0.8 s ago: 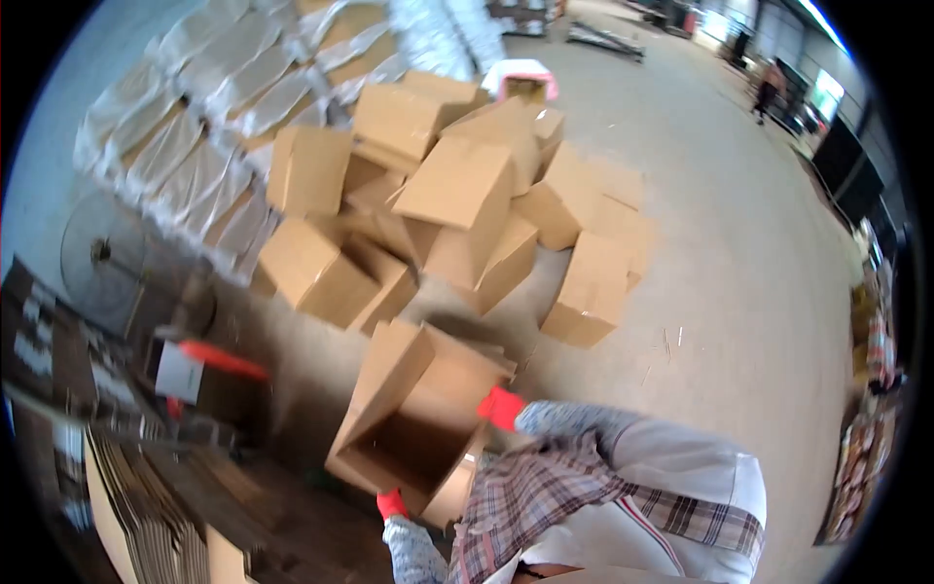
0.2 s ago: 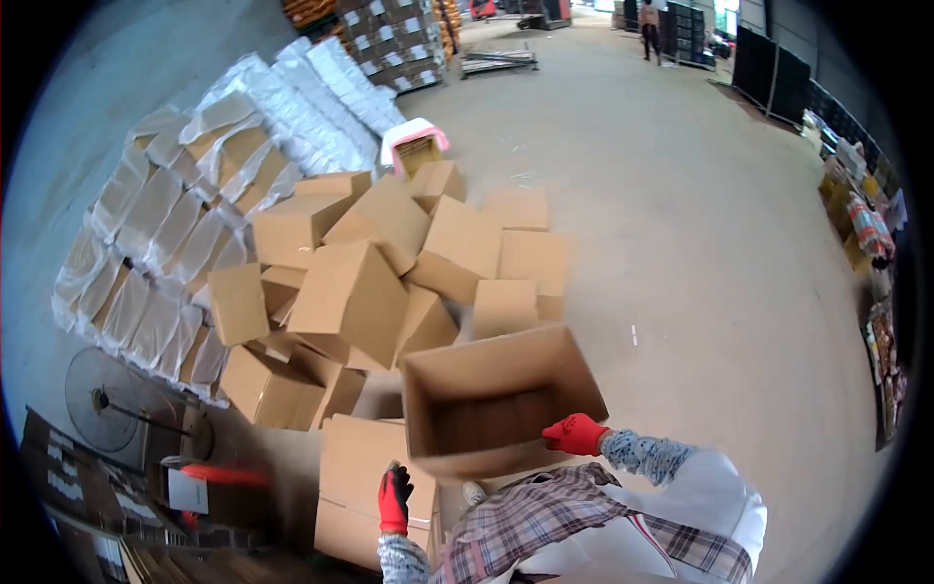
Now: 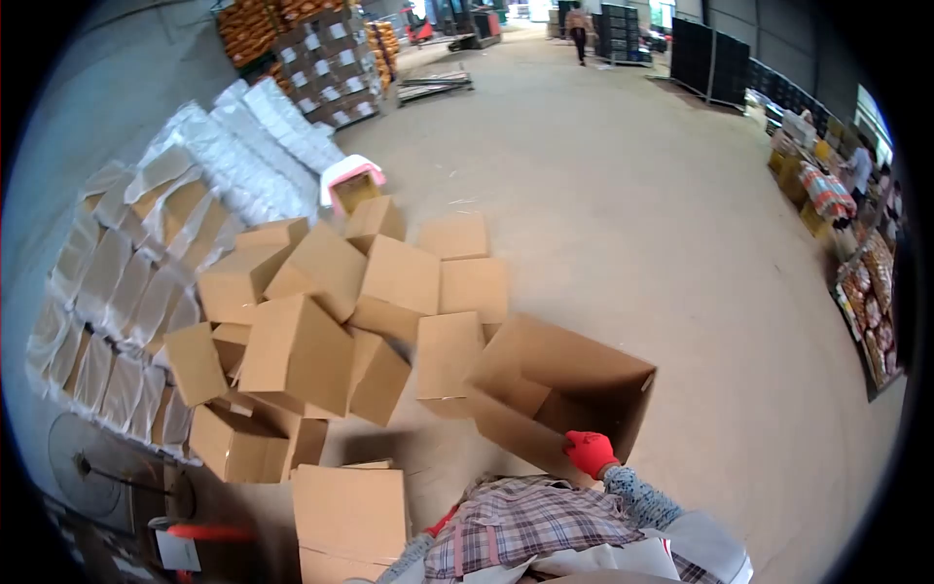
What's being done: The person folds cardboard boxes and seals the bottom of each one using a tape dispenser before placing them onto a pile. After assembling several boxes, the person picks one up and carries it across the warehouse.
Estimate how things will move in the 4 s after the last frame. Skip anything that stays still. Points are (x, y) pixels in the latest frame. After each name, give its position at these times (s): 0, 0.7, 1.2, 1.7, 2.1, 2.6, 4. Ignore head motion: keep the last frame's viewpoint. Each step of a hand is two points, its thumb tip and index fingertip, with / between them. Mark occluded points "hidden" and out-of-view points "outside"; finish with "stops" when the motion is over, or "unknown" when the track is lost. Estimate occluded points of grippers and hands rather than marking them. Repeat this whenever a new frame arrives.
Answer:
open brown cardboard box: (559, 397) (657, 311) (595, 194) (511, 133) (486, 118) (432, 109) (326, 151)
left hand: (450, 503)/(449, 505) (523, 323)/(514, 331) (473, 291)/(471, 302) (486, 277)/(494, 286) (431, 167)/(431, 178) (460, 203)/(467, 212) (348, 136)/(344, 140)
right hand: (563, 449)/(570, 445) (672, 334)/(680, 332) (616, 208)/(617, 207) (541, 142)/(541, 140) (506, 121)/(506, 121) (454, 113)/(452, 114) (342, 141)/(339, 145)

